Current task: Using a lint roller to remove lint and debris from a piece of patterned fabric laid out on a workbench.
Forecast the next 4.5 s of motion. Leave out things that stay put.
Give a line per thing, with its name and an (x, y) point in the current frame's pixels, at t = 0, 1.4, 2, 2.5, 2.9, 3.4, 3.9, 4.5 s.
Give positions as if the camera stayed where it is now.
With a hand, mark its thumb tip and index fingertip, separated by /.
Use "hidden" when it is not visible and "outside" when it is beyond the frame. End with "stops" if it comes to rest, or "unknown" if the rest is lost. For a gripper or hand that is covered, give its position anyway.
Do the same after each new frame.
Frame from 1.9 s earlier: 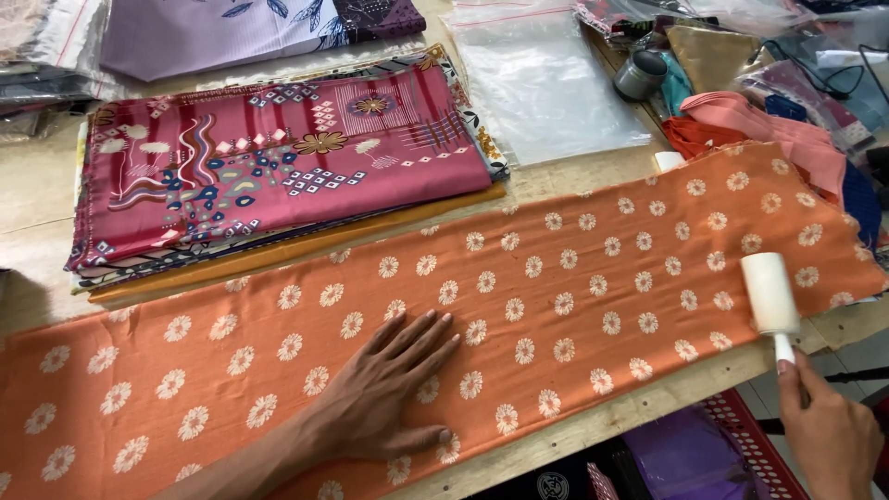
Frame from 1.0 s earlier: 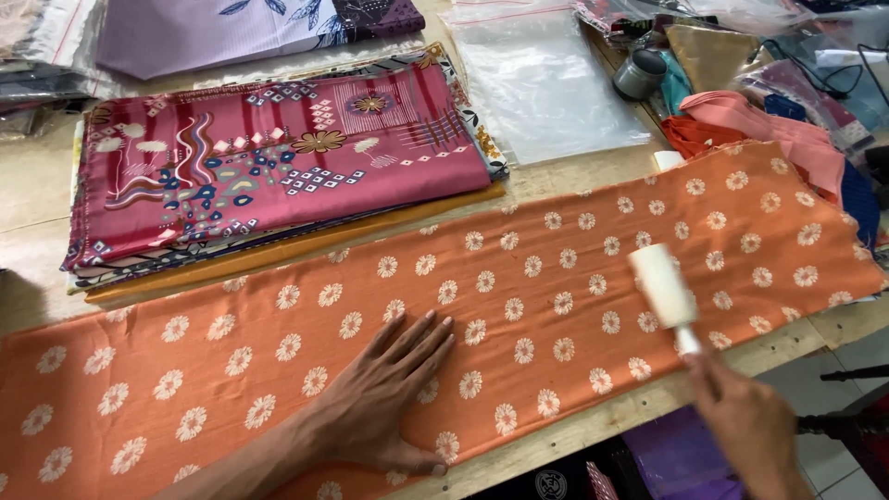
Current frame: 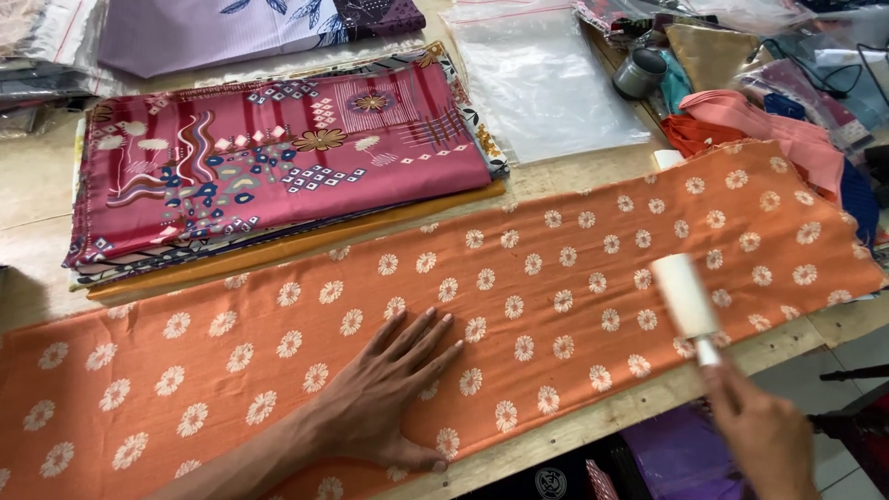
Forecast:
white lint roller: (688, 303) (631, 246) (588, 223) (545, 241) (460, 291) (674, 194) (422, 373) (675, 198)
left hand: (448, 471)/(464, 340) (399, 326)/(390, 268) (355, 292)/(343, 247) (344, 290)/(342, 246) (341, 282)/(344, 246) (349, 285)/(344, 247) (362, 295)/(375, 258) (405, 343)/(413, 280)
right hand: (710, 385)/(714, 362) (655, 321)/(663, 316) (617, 296)/(625, 292) (587, 313)/(596, 332) (524, 354)/(527, 347) (685, 250)/(690, 232) (491, 426)/(489, 400) (686, 264)/(696, 263)

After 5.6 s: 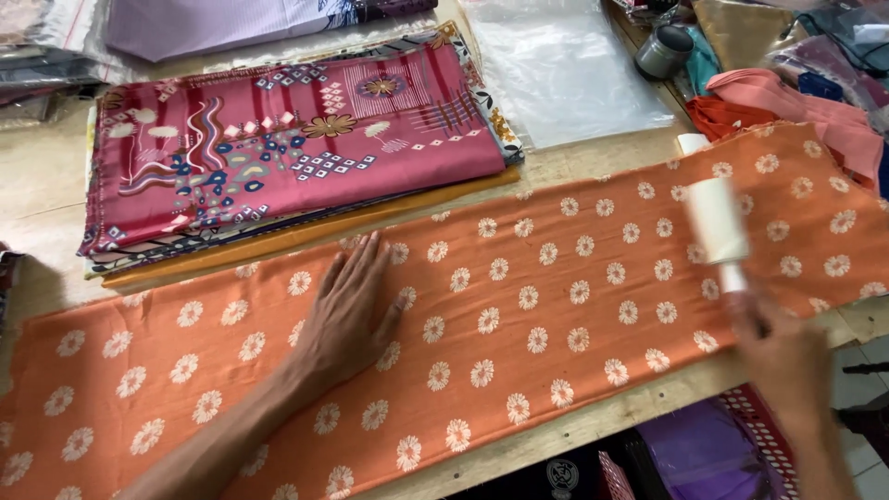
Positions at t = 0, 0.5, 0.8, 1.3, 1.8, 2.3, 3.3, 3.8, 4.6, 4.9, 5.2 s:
white lint roller: (718, 228) (530, 337) (744, 251) (518, 404) (770, 283) (547, 365) (586, 285) (558, 237) (411, 376) (552, 215) (716, 182)
left hand: (401, 300)/(387, 241) (426, 330)/(431, 270) (428, 327)/(431, 269) (437, 358)/(453, 295) (455, 398)/(467, 308) (436, 344)/(442, 287) (426, 323)/(424, 266) (382, 293)/(387, 244) (365, 281)/(359, 234) (372, 282)/(358, 232) (374, 283)/(359, 234)
right hand: (729, 311)/(733, 299) (597, 417)/(581, 386) (754, 323)/(758, 297) (598, 466)/(582, 444) (784, 359)/(791, 332) (612, 463)/(604, 429) (626, 381)/(629, 356) (601, 315)/(609, 307) (494, 415)/(479, 380) (590, 277)/(595, 286) (724, 237)/(727, 222)

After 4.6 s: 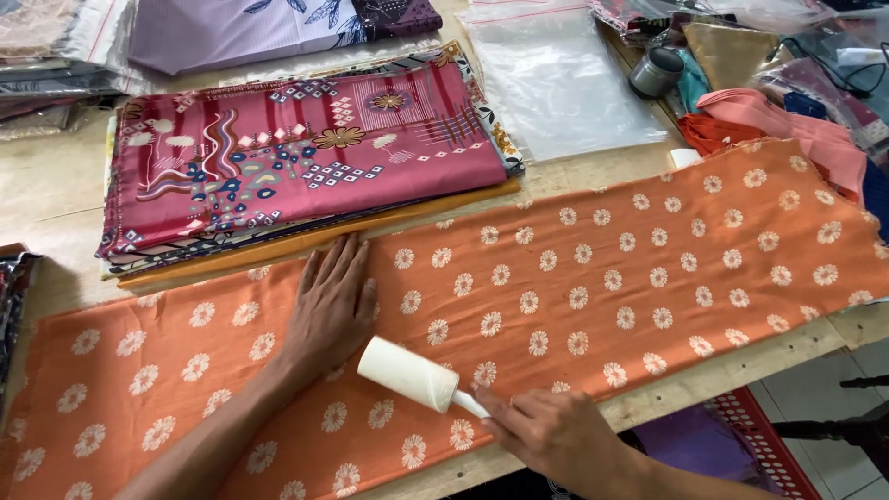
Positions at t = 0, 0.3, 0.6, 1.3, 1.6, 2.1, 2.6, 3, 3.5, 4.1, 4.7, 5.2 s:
white lint roller: (415, 378) (552, 225) (709, 195) (570, 307) (736, 261) (487, 421) (764, 275) (585, 336) (655, 297) (545, 376) (768, 295) (530, 406)
left hand: (372, 285)/(366, 240) (379, 286)/(366, 238) (380, 287)/(367, 240) (449, 368)/(459, 303) (449, 367)/(459, 303) (437, 337)/(431, 281) (437, 338)/(430, 281) (438, 340)/(431, 283) (438, 339)/(430, 284) (448, 359)/(454, 299) (458, 376)/(468, 310) (443, 345)/(437, 283)
right hand: (496, 417)/(482, 383) (589, 284)/(594, 293) (717, 248)/(721, 233) (613, 393)/(617, 359) (750, 328)/(759, 310) (562, 467)/(555, 437) (772, 341)/(779, 322) (640, 423)/(645, 394) (686, 381)/(691, 347) (604, 453)/(601, 422) (781, 362)/(789, 352) (604, 473)/(595, 445)

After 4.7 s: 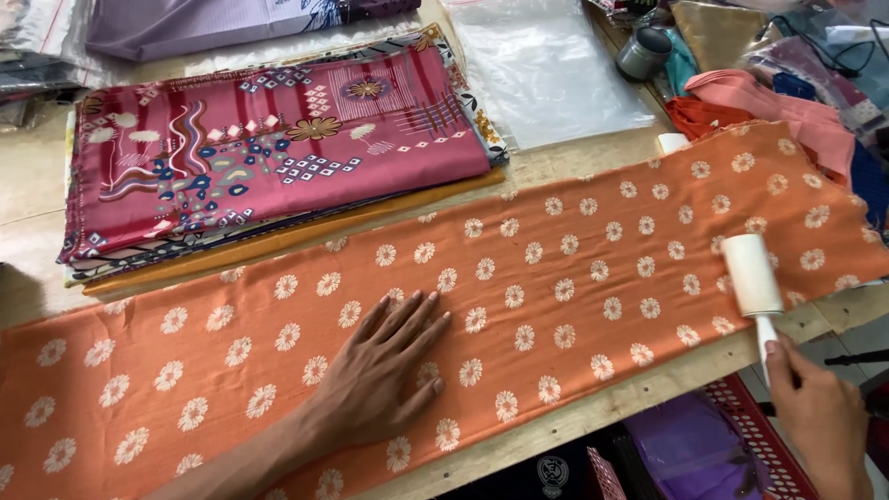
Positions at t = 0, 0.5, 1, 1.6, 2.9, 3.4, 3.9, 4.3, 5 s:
white lint roller: (754, 282) (518, 403) (770, 275) (478, 428) (600, 285) (703, 238) (475, 313) (706, 193) (469, 286)
left hand: (442, 379)/(451, 310) (426, 347)/(419, 283) (423, 343)/(415, 282) (422, 345)/(415, 286) (420, 346)/(414, 287) (423, 346)/(416, 285) (376, 302)/(370, 249) (375, 301)/(370, 249) (363, 290)/(361, 246)
right hand: (767, 349)/(775, 338) (593, 468)/(583, 440) (780, 345)/(789, 328) (553, 479)/(543, 445) (637, 370)/(641, 339) (721, 310)/(730, 288) (545, 371)/(535, 354) (717, 251)/(722, 250) (539, 346)/(535, 332)

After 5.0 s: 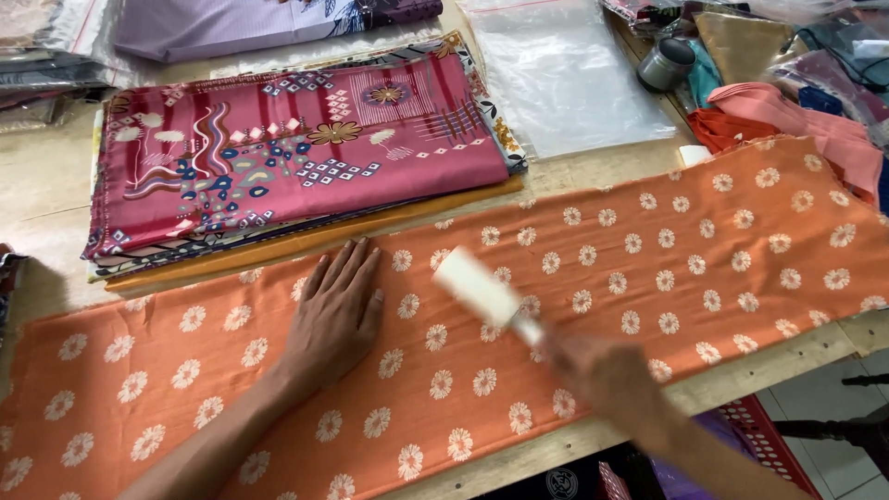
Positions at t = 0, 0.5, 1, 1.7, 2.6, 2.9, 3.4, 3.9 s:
white lint roller: (483, 293) (709, 182) (453, 382) (723, 203) (756, 248) (658, 273) (631, 326) (811, 285)
left hand: (379, 294)/(377, 250) (381, 293)/(376, 249) (381, 295)/(377, 250) (382, 296)/(376, 249) (438, 365)/(460, 309) (439, 367)/(457, 310) (474, 441)/(498, 363) (471, 468)/(497, 367)
right hand: (554, 356)/(550, 342) (725, 234)/(732, 232) (525, 434)/(517, 390) (732, 266)/(735, 261) (772, 315)/(782, 303) (693, 360)/(698, 355) (677, 418)/(676, 395) (817, 366)/(827, 346)

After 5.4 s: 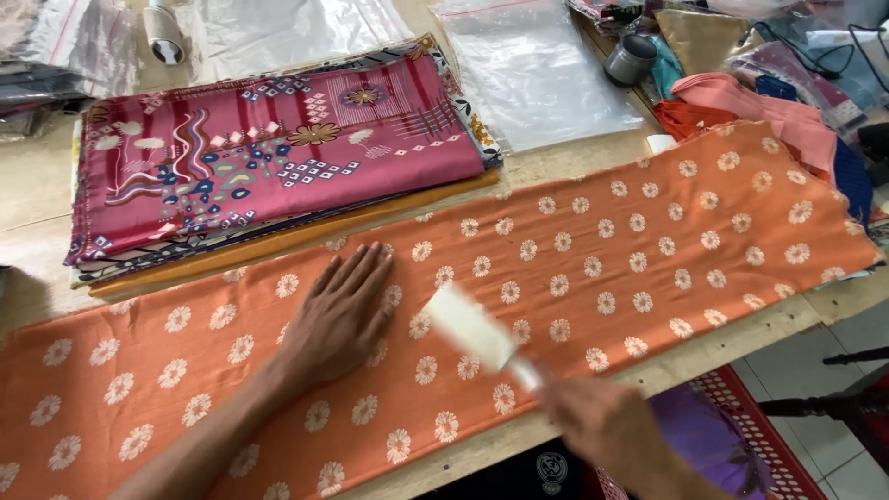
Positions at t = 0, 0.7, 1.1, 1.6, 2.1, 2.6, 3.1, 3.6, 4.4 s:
white lint roller: (476, 332) (694, 194) (436, 331) (649, 181) (476, 243) (552, 200) (615, 190) (491, 279) (509, 323)
left hand: (394, 308)/(393, 254) (388, 303)/(385, 249) (377, 295)/(372, 245) (379, 298)/(373, 244) (379, 282)/(359, 235) (382, 294)/(365, 247) (380, 293)/(363, 242) (394, 315)/(393, 256) (403, 325)/(408, 270)
right hand: (544, 401)/(537, 368) (711, 248)/(713, 243) (517, 382)/(510, 363) (669, 232)/(673, 240) (525, 322)/(529, 305) (559, 271)/(578, 274) (637, 258)/(639, 260) (541, 349)/(547, 344) (568, 404)/(566, 371)

